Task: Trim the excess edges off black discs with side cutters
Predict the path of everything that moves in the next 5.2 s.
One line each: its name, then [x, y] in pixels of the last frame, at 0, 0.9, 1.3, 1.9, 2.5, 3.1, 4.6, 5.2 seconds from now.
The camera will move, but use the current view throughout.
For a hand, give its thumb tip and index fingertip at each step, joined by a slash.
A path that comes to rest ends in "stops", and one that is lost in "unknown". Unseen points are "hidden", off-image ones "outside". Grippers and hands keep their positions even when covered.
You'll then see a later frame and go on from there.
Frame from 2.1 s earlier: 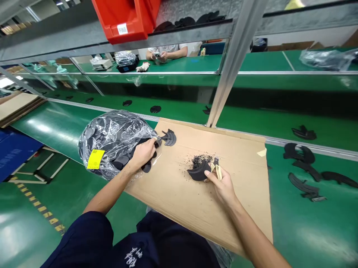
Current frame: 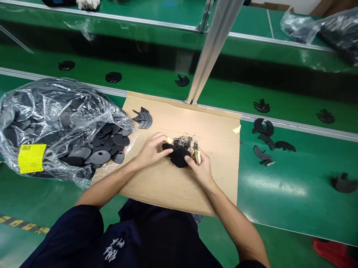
yellow-handled side cutters: [196, 153] [198, 153] [199, 155] [191, 164] [193, 164] [188, 159] [190, 158] [202, 161]
black oval disc: [171, 150] [176, 152] [177, 153] [173, 157] [172, 158] [169, 156] [173, 153] [174, 156]
left hand: [173, 148]/[171, 144] [176, 149]/[177, 145] [175, 152]/[177, 146] [178, 163]/[181, 153] [178, 164]/[182, 155] [176, 161]/[177, 154] [175, 155]/[175, 149] [169, 155]/[179, 153]
right hand: [184, 154]/[187, 153] [184, 154]/[187, 151] [184, 155]/[188, 152] [183, 161]/[181, 161] [181, 161]/[182, 161] [186, 157]/[183, 151] [180, 158]/[182, 152] [190, 157]/[188, 152]

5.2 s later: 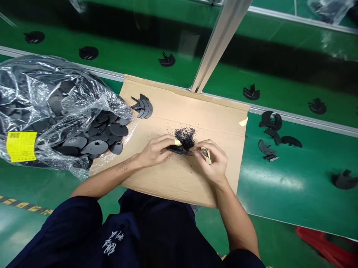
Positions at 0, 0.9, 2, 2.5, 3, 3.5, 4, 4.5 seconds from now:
yellow-handled side cutters: [206, 155] [192, 151] [191, 148] [203, 151] [206, 152] [205, 150] [205, 146] [186, 159]
black crescent plastic piece: [180, 150] [180, 152] [182, 153] [185, 149] [195, 137] [162, 69] [146, 70] [146, 70]
black oval disc: [176, 149] [176, 151] [178, 152] [180, 149] [193, 135] [160, 66] [142, 69] [142, 69]
black crescent plastic piece: [167, 60] [167, 60] [167, 60] [167, 60] [167, 60] [167, 60] [139, 4] [162, 166]
left hand: [171, 147]/[182, 146] [176, 151]/[183, 146] [175, 152]/[183, 148] [178, 150]/[183, 142] [187, 125]/[185, 125] [158, 66]/[158, 69] [154, 52]/[152, 50] [171, 148]/[173, 152]
right hand: [194, 150]/[192, 146] [192, 147]/[189, 142] [195, 144]/[190, 138] [188, 150]/[192, 145] [202, 147]/[199, 143] [207, 146]/[200, 139] [209, 144]/[199, 137] [183, 154]/[177, 152]

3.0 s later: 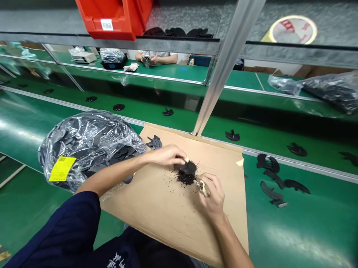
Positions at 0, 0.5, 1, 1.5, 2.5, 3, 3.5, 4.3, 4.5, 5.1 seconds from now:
yellow-handled side cutters: [202, 187] [201, 185] [202, 181] [185, 192] [195, 182] [201, 182] [198, 182] [199, 185] [193, 189] [193, 192]
black crescent plastic piece: [189, 168] [170, 122] [159, 122] stops
black oval disc: [187, 166] [171, 116] [152, 126] stops
black crescent plastic piece: [168, 112] [168, 112] [166, 111] [177, 180] [180, 188] [186, 182] [184, 181] [181, 181] [181, 182] [178, 184]
black oval disc: hidden hidden hidden hidden [172, 184] [179, 177] [180, 179] [178, 179] [178, 181] [174, 182]
left hand: [186, 161]/[185, 161] [167, 118]/[167, 120] [165, 111]/[164, 109] [172, 180]/[174, 184] [164, 183]/[166, 181] [181, 175]/[182, 166] [181, 177]/[184, 169] [179, 179]/[184, 172] [181, 184]/[185, 176] [180, 187]/[184, 179]
right hand: [199, 181]/[196, 177] [203, 181]/[196, 174] [205, 180]/[196, 172] [182, 187]/[177, 184] [181, 182]/[184, 178] [187, 179]/[189, 176] [185, 180]/[188, 180] [185, 182]/[188, 176] [184, 185]/[184, 183] [183, 187]/[182, 185]

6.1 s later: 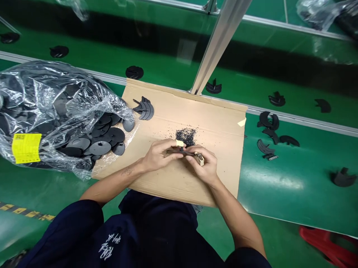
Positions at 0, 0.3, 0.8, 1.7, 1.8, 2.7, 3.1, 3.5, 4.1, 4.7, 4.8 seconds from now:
yellow-handled side cutters: [200, 159] [198, 152] [192, 153] [193, 149] [194, 148] [205, 160] [195, 154] [194, 155] [201, 146] [199, 153] [198, 153]
black crescent plastic piece: [181, 152] [178, 150] [178, 152] [179, 152] [180, 150] [182, 153] [182, 155] [182, 156] [183, 147] [180, 148] [166, 142]
black oval disc: [176, 150] [174, 149] [174, 152] [175, 151] [176, 150] [178, 152] [178, 153] [178, 154] [178, 145] [177, 147] [163, 142]
left hand: [183, 155]/[185, 144] [181, 152]/[184, 145] [182, 156]/[186, 148] [183, 151]/[188, 147] [182, 149]/[187, 145] [176, 149]/[186, 147] [178, 151]/[186, 148] [181, 154]/[186, 150] [183, 148]/[183, 144] [186, 146]/[187, 148] [180, 140]/[178, 138]
right hand: [186, 155]/[186, 152] [193, 148]/[190, 144] [191, 150]/[187, 145] [194, 146]/[190, 141] [194, 147]/[190, 141] [192, 156]/[190, 153] [195, 150]/[188, 144] [193, 149]/[190, 144] [201, 145]/[196, 139] [194, 149]/[192, 148] [196, 149]/[194, 145]

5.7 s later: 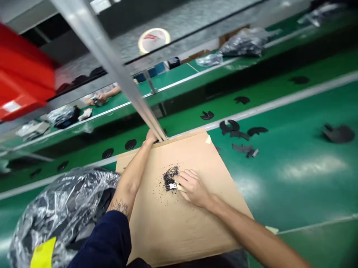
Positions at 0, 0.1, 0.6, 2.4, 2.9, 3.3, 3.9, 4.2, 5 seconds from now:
yellow-handled side cutters: [176, 186] [179, 182] [179, 173] hidden [179, 177] [179, 180] [178, 178] [178, 175] [176, 181]
black crescent plastic piece: hidden [156, 138] [148, 182] hidden [165, 185] [162, 187] [162, 187] [163, 185] [159, 189]
black oval disc: hidden hidden hidden [133, 192] [160, 184] [155, 185] [154, 188] [158, 188] [160, 187]
left hand: [163, 129]/[161, 128] [160, 126]/[157, 125] [147, 176]/[149, 175] [134, 196]/[130, 183] [161, 183]/[160, 176] [155, 183]/[152, 177] [156, 184]/[152, 182] [160, 184]/[160, 183] [158, 186]/[156, 186]
right hand: [178, 183]/[173, 180] [180, 180]/[173, 177] [169, 177]/[166, 170] unknown

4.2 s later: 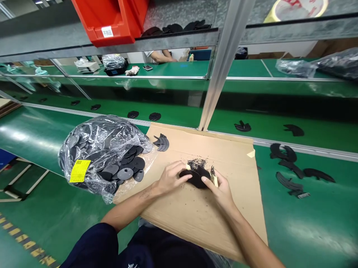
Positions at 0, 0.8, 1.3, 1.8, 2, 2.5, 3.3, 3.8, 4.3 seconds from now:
yellow-handled side cutters: [214, 176] [210, 180] [210, 184] [207, 188] [208, 189] [206, 189] [207, 188] [208, 191] [209, 185]
black crescent plastic piece: [199, 177] [196, 180] [197, 182] [195, 187] [196, 185] [191, 182] [193, 183] [191, 186] [188, 179]
black oval disc: [187, 175] [190, 176] [191, 178] [191, 185] [192, 183] [186, 180] [188, 183] [187, 186] [185, 178]
left hand: [192, 174]/[190, 171] [190, 174]/[185, 172] [191, 174]/[192, 171] [193, 183]/[196, 181] [194, 182]/[196, 175] [193, 184]/[195, 180] [192, 187]/[196, 178] [187, 181]/[193, 182] [191, 184]/[192, 178]
right hand: [201, 175]/[201, 172] [198, 179]/[199, 179] [198, 180]/[200, 180] [198, 184]/[198, 182] [198, 184]/[198, 184] [195, 185]/[194, 183] [195, 184]/[195, 183] [196, 187]/[196, 187] [199, 181]/[196, 177]

